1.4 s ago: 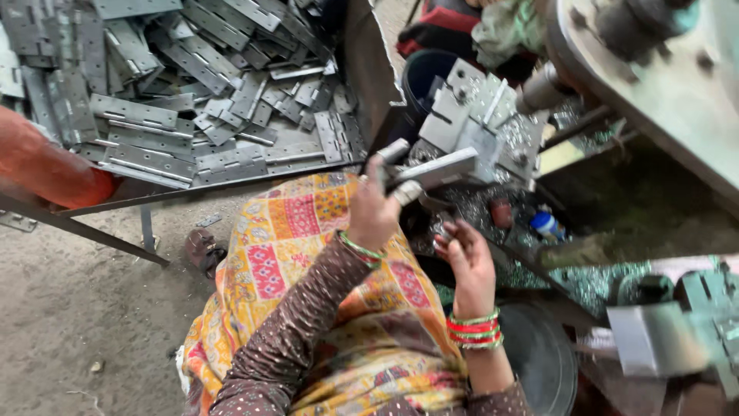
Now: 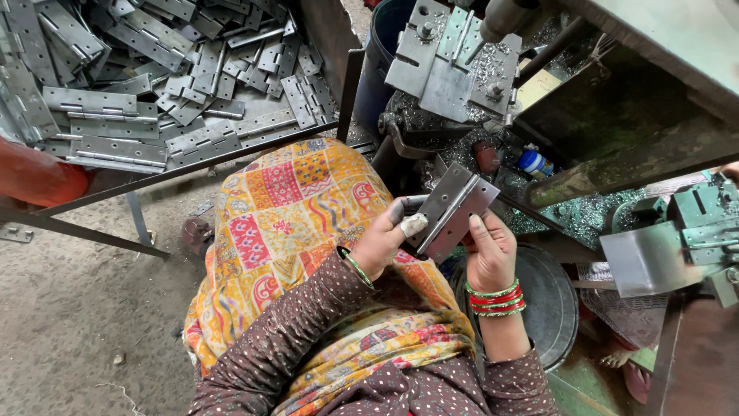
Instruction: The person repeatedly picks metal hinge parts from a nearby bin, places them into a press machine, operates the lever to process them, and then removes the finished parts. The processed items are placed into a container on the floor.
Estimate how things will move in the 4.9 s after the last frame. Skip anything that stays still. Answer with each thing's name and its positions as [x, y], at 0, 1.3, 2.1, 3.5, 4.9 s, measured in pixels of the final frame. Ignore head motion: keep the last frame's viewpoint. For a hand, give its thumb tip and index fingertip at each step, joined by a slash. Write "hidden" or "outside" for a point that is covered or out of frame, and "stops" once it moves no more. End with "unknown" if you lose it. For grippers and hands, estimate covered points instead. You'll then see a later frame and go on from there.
steel butt hinge: [455, 213] [443, 100] [443, 92] [458, 48] [426, 86]
steel butt hinge: [462, 38] [462, 38] [474, 19] hidden hidden
metal press lever handle: hidden [453, 200] [437, 208] [439, 214] [443, 203]
left hand: [422, 222]/[428, 204] [446, 119]/[436, 100] [440, 104]/[436, 94] [453, 73]/[446, 73] [431, 96]/[422, 70]
right hand: [476, 221]/[467, 204] [444, 221]/[466, 221] [431, 222]/[444, 222] [429, 223]/[441, 229] [432, 219]/[449, 227]

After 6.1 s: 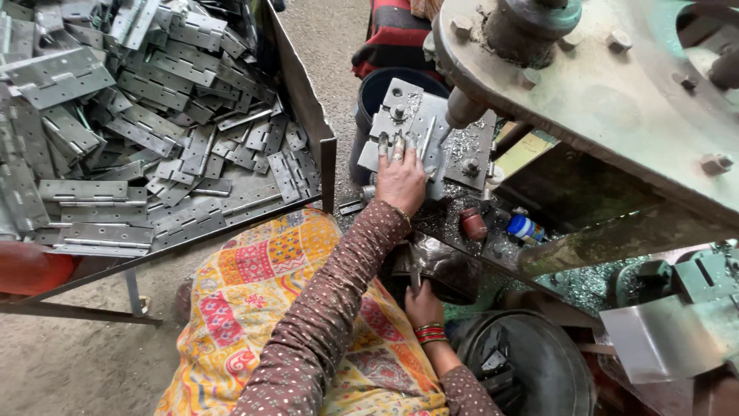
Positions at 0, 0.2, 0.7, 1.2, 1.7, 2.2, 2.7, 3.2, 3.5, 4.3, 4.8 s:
steel butt hinge: [420, 144] [419, 147] [427, 126] [433, 117] [437, 117] [437, 117] [437, 117] [437, 117] [437, 117] [437, 117] [443, 103]
steel butt hinge: [188, 221] [188, 221] [188, 221] [188, 221] [188, 221] [179, 222] [178, 217] [183, 196] [327, 172] [428, 163] [427, 157]
metal press lever handle: [415, 275] [417, 278] [417, 274] [416, 279] [439, 267] [452, 273] [446, 262] [430, 273] [433, 273] stops
left hand: [414, 168]/[410, 158] [412, 177]/[410, 167] [416, 164]/[415, 153] [419, 147]/[417, 138] [305, 188]/[302, 170] [190, 166]/[152, 161] [193, 189]/[173, 181] [186, 188]/[161, 185] [331, 184]/[331, 183] [423, 186]/[417, 176] [421, 180]/[417, 172]
right hand: [410, 286]/[422, 287] [411, 289]/[424, 286] [405, 286]/[416, 286] [409, 287]/[421, 288] [427, 282]/[442, 294] [457, 259]/[453, 265] [451, 261]/[450, 265] [448, 274]/[444, 263] [452, 283]/[440, 280] [420, 285]/[436, 283] [422, 288]/[440, 286]

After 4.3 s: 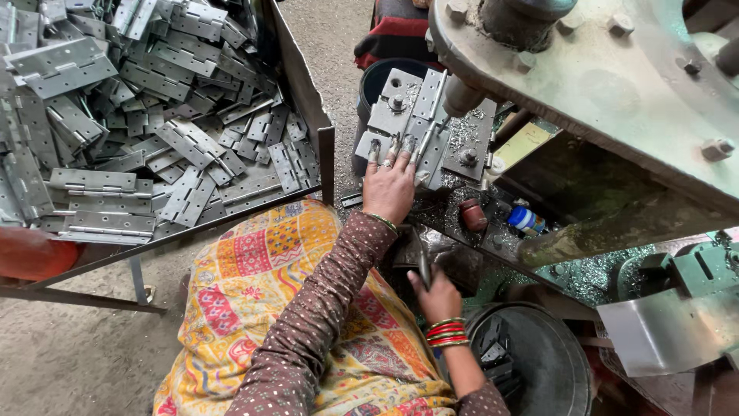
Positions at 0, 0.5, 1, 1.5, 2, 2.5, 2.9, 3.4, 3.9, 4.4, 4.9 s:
steel butt hinge: [420, 153] [420, 147] [421, 138] [425, 132] [431, 117] [439, 103] [433, 118] [441, 176] [408, 140] [420, 147] [421, 154]
left hand: [415, 177]/[410, 166] [413, 171]/[410, 163] [413, 161]/[407, 156] [413, 166]/[409, 162] [419, 154]/[415, 149] [423, 133]/[420, 133] [422, 157]/[416, 159] [440, 182]/[423, 170] [416, 164]/[384, 142] [428, 175]/[413, 160] [421, 173]/[407, 166]

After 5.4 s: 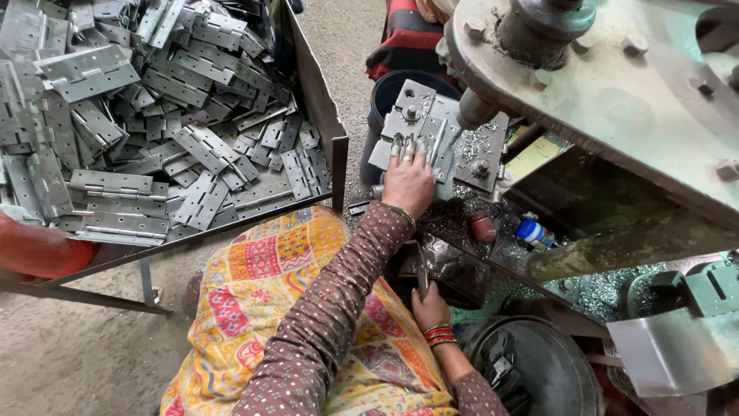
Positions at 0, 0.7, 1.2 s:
steel butt hinge: [436, 143] [445, 129] [449, 121]
left hand: [431, 174]/[419, 173] [428, 167]/[426, 159] [431, 162]/[427, 160]

